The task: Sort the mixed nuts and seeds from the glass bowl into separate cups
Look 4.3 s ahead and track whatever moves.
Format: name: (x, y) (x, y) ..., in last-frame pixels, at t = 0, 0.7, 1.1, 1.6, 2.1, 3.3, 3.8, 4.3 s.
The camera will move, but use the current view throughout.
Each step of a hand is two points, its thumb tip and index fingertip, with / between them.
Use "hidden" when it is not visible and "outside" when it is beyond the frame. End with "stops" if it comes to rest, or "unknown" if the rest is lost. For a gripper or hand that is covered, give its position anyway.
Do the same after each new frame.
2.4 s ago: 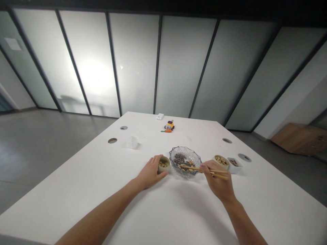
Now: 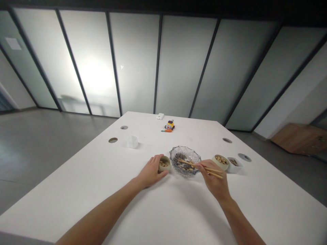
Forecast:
pair of wooden chopsticks: (201, 167) (201, 168) (199, 167) (198, 168) (198, 168) (208, 165) (199, 152) (213, 161)
right hand: (197, 164)/(196, 168) (197, 165)/(195, 169) (196, 165)/(194, 169) (194, 166)/(192, 168) (195, 165)/(192, 167) (207, 159)/(205, 158) (192, 145)/(195, 153) (206, 154)/(205, 160)

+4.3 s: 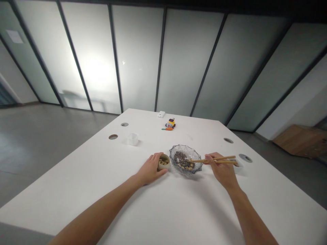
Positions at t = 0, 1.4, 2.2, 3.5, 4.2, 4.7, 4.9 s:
pair of wooden chopsticks: (213, 161) (209, 163) (204, 167) (202, 172) (210, 173) (206, 173) (205, 174)
small brown nut: hidden hidden hidden (177, 178) (181, 189) stops
right hand: (206, 154)/(205, 160) (203, 157)/(201, 163) (199, 160)/(195, 163) (193, 167)/(194, 175) (205, 162)/(203, 173) (197, 167)/(199, 173) (195, 169)/(198, 174)

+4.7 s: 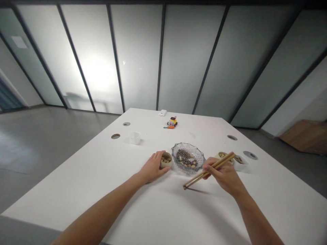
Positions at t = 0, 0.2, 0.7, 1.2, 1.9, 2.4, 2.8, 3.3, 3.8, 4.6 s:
pair of wooden chopsticks: (209, 171) (208, 171) (210, 170) (208, 163) (212, 160) (211, 161) (210, 162) (209, 164) (215, 161) (211, 161)
small brown nut: (184, 187) (184, 187) (184, 185) (170, 157) hidden hidden hidden hidden hidden hidden
right hand: (201, 165)/(203, 171) (198, 166)/(202, 172) (201, 164)/(203, 170) (203, 158)/(200, 162) (205, 157)/(206, 161) (204, 158)/(203, 161) unknown

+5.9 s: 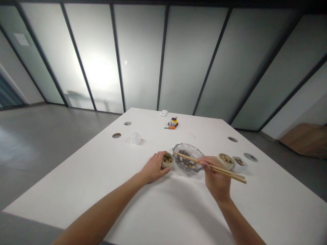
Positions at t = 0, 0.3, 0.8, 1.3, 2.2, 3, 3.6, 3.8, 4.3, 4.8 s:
pair of wooden chopsticks: (211, 167) (212, 166) (204, 165) (201, 166) (204, 166) (201, 169) (209, 164) (212, 163) (211, 164) (206, 165)
right hand: (202, 161)/(199, 163) (204, 162)/(200, 165) (198, 161)/(196, 166) (193, 163)/(192, 167) (196, 161)/(194, 166) (194, 166)/(190, 167) (201, 160)/(200, 165) (204, 159)/(202, 164) (204, 160)/(202, 165) (199, 161)/(197, 166)

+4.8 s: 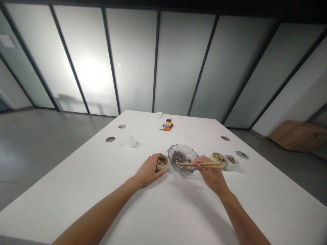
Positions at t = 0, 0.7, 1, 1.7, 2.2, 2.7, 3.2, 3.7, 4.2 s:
pair of wooden chopsticks: (200, 165) (206, 164) (211, 162) (209, 162) (207, 162) (205, 162) (204, 164) (202, 164) (200, 167)
right hand: (192, 161)/(191, 167) (200, 159)/(195, 161) (207, 157)/(200, 161) (202, 158)/(201, 163) (200, 158)/(199, 165) (199, 160)/(198, 164) (196, 161)/(196, 166) (196, 162)/(194, 166) (194, 162)/(190, 164)

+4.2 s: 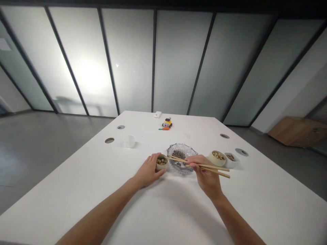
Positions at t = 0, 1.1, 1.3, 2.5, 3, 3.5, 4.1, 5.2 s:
pair of wooden chopsticks: (199, 165) (213, 160) (212, 159) (195, 160) (205, 161) (199, 169) (191, 179) (267, 189)
small beige ceramic cup: (161, 163) (161, 163) (161, 163) (162, 163) (162, 164) (161, 164) (175, 181) (239, 178)
left hand: (163, 171)/(163, 156) (163, 171)/(163, 156) (163, 171)/(163, 156) (163, 171)/(162, 156) (161, 172)/(163, 154) (164, 171)/(160, 152) (175, 195)/(172, 164) (139, 146)/(127, 135)
right hand: (194, 161)/(189, 163) (204, 156)/(202, 161) (204, 154)/(199, 158) (190, 157)/(188, 161) (193, 157)/(191, 159) (192, 164)/(189, 167) (174, 189)/(171, 169) (232, 174)/(238, 170)

